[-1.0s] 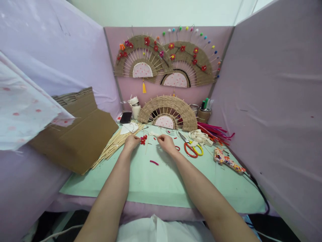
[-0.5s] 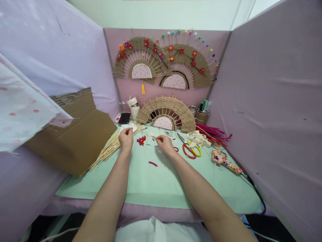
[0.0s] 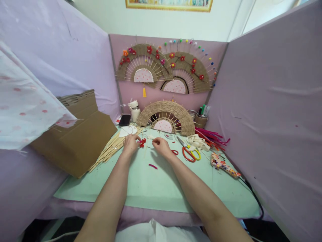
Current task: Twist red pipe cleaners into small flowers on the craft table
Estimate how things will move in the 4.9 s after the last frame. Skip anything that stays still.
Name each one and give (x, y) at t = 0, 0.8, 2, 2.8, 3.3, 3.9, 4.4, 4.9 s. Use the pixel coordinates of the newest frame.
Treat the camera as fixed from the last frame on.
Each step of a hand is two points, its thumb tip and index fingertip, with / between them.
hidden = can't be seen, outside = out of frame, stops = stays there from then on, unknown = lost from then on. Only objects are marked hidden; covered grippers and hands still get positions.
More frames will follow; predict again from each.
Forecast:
short magenta pipe cleaner piece: (153, 166) (153, 166) (153, 166) (153, 166) (153, 166) (157, 156) stops
right hand: (154, 143)/(152, 143) (145, 143)/(144, 145) (146, 143)/(144, 145) (175, 123)/(174, 120) (223, 122)/(221, 119) (217, 126)/(214, 125) (222, 134)/(221, 136) (215, 145)/(218, 143)

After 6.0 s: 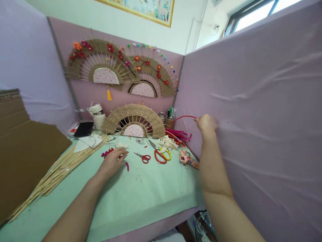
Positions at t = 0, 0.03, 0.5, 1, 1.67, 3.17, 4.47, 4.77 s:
long red pipe cleaner: (182, 116) (183, 115) (129, 117) (89, 169) hidden (123, 146) (116, 189) (116, 192)
small red scissors: (143, 158) (143, 158) (143, 158) (144, 159) (144, 160) hidden (133, 160) (135, 159)
left hand: (127, 154)/(129, 154) (127, 154)/(129, 154) (115, 150)/(118, 145) (123, 155)/(126, 154) unknown
right hand: (195, 117)/(200, 120) (195, 117)/(200, 120) (137, 132)/(138, 137) (125, 156)/(126, 159) (146, 160)/(146, 156) (125, 146)/(126, 148) (127, 153)/(128, 153) (128, 153)/(127, 151)

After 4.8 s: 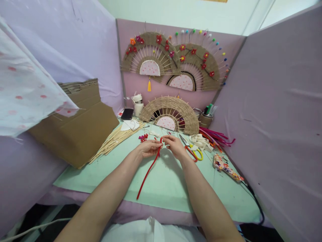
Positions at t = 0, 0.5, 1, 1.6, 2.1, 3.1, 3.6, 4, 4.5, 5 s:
long red pipe cleaner: (149, 169) (151, 170) (151, 167) (154, 169) (145, 162) (160, 136) (141, 170) (150, 164) (150, 169) (138, 163)
small red scissors: (168, 147) hidden hidden hidden hidden (177, 146) (176, 144) hidden hidden hidden
left hand: (162, 145)/(161, 143) (163, 143)/(163, 142) (161, 139)/(162, 140) (162, 141)/(159, 143) (162, 139)/(160, 141) (159, 140)/(161, 141) (157, 137)/(159, 141) (158, 136)/(158, 140) (163, 141)/(162, 145) (162, 141)/(160, 143)

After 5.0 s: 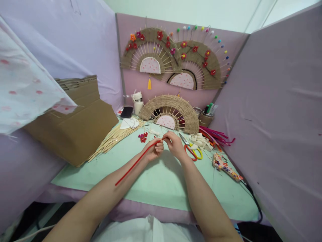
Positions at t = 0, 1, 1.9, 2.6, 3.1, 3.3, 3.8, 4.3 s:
long red pipe cleaner: (138, 161) (157, 169) (161, 171) (163, 173) (163, 169) (163, 168) (171, 153) (171, 153)

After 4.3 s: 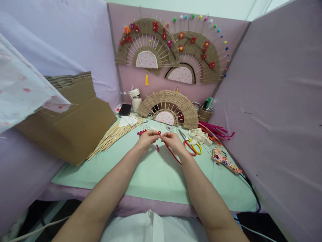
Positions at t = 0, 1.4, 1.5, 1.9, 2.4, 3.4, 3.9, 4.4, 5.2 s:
long red pipe cleaner: (170, 149) (172, 151) (161, 137) (169, 152) (171, 157) (156, 160) (145, 157) (141, 148) (150, 156)

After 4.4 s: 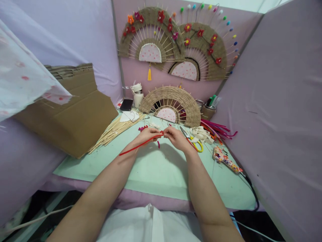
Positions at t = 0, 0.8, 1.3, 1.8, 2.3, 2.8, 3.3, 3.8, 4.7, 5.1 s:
long red pipe cleaner: (142, 144) (151, 152) (152, 151) (151, 146) (151, 149) (165, 134) (150, 149) (163, 133) (155, 154) (154, 151)

